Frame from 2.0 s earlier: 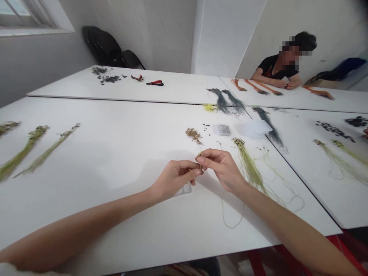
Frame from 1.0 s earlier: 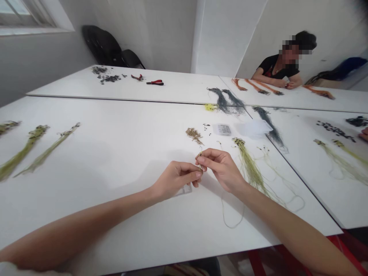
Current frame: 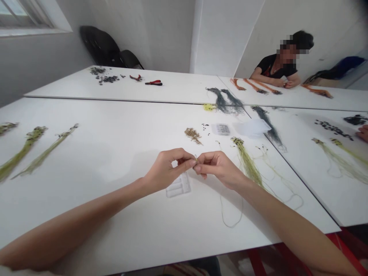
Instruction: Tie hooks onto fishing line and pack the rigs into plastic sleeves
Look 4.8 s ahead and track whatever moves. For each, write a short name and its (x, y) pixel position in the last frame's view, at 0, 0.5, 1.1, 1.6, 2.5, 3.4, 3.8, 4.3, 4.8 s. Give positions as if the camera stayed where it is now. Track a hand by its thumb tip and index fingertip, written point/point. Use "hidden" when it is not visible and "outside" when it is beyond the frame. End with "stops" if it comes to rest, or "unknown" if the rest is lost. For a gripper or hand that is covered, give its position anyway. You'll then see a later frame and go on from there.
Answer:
coiled green fishing line rig with hook: (196, 161) (198, 160) (202, 155) (199, 156) (198, 155) (199, 155) (194, 162) (192, 162) (195, 156)
left hand: (194, 161)/(195, 165) (195, 163)/(196, 167) (197, 175)/(195, 181) (198, 165)/(201, 163) (188, 153)/(190, 159) (185, 152)/(185, 159) (184, 150)/(184, 158) (184, 151)/(185, 158) (179, 153)/(178, 160)
right hand: (197, 169)/(199, 172) (199, 160)/(201, 166) (202, 154)/(203, 158) (200, 158)/(200, 160) (201, 157)/(201, 158) (202, 156)/(201, 158) (200, 164)/(194, 167) (197, 165)/(194, 168) (200, 158)/(195, 160)

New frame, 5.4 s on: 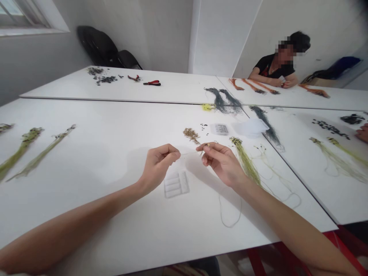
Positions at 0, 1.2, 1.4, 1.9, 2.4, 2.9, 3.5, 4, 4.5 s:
coiled green fishing line rig with hook: (202, 150) (194, 162) (194, 165) (193, 169) (194, 167) stops
left hand: (177, 156)/(177, 163) (186, 159)/(187, 165) (187, 159)/(188, 165) (189, 162)/(191, 166) (189, 159)/(191, 163) (190, 162)/(195, 159) (192, 164)/(196, 164) (190, 162)/(193, 166) (190, 161)/(192, 166)
right hand: (205, 148)/(204, 151) (197, 163)/(195, 165) (196, 166)/(194, 167) (195, 173)/(195, 176) (195, 171)/(196, 173) stops

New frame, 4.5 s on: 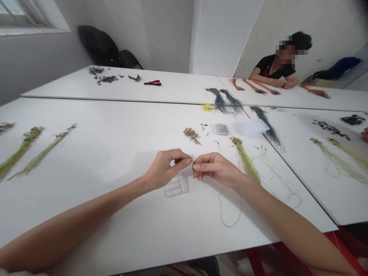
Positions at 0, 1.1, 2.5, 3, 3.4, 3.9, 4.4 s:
coiled green fishing line rig with hook: (194, 166) (194, 162) (195, 160) (197, 158) (198, 159) (198, 158) (194, 158)
left hand: (190, 161)/(193, 165) (192, 161)/(193, 166) (194, 161)/(198, 169) (191, 156)/(195, 157) (196, 163)/(202, 167) (196, 164)/(200, 171) (194, 162)/(194, 172)
right hand: (195, 168)/(196, 172) (196, 166)/(197, 169) (195, 165)/(194, 167) (197, 162)/(197, 166) (198, 158)/(200, 163) (197, 159)/(199, 162) (196, 160)/(194, 160)

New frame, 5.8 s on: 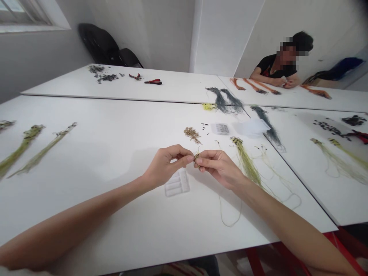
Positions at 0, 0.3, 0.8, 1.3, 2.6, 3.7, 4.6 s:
left hand: (193, 158)/(193, 161) (194, 159)/(193, 162) (193, 156)/(194, 163) (196, 162)/(200, 167) (192, 159)/(193, 163) stops

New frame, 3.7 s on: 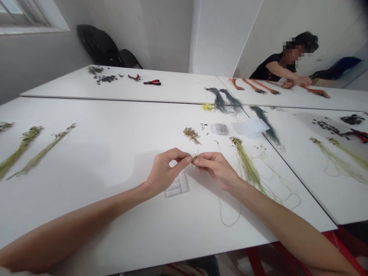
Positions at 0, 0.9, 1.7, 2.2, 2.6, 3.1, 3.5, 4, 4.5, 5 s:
coiled green fishing line rig with hook: (194, 159) (193, 161) (196, 157) (194, 158) (195, 157) (196, 157) (194, 157) (194, 157) (194, 161) (189, 177)
left hand: (190, 159)/(191, 162) (189, 158)/(191, 162) (195, 165)/(200, 169) (195, 164)/(197, 173) (195, 165)/(196, 175) (196, 166)/(200, 169) (193, 163)/(196, 173) (193, 164)/(195, 174) (182, 157)/(185, 153) (183, 182)/(194, 173)
right hand: (195, 163)/(196, 166) (194, 166)/(196, 170) (196, 159)/(197, 164) (195, 160)/(196, 164) (195, 161)/(195, 165) (196, 159)/(197, 164) (195, 160)/(195, 164) (194, 161)/(197, 166) (194, 164)/(193, 167) (192, 183)/(197, 171)

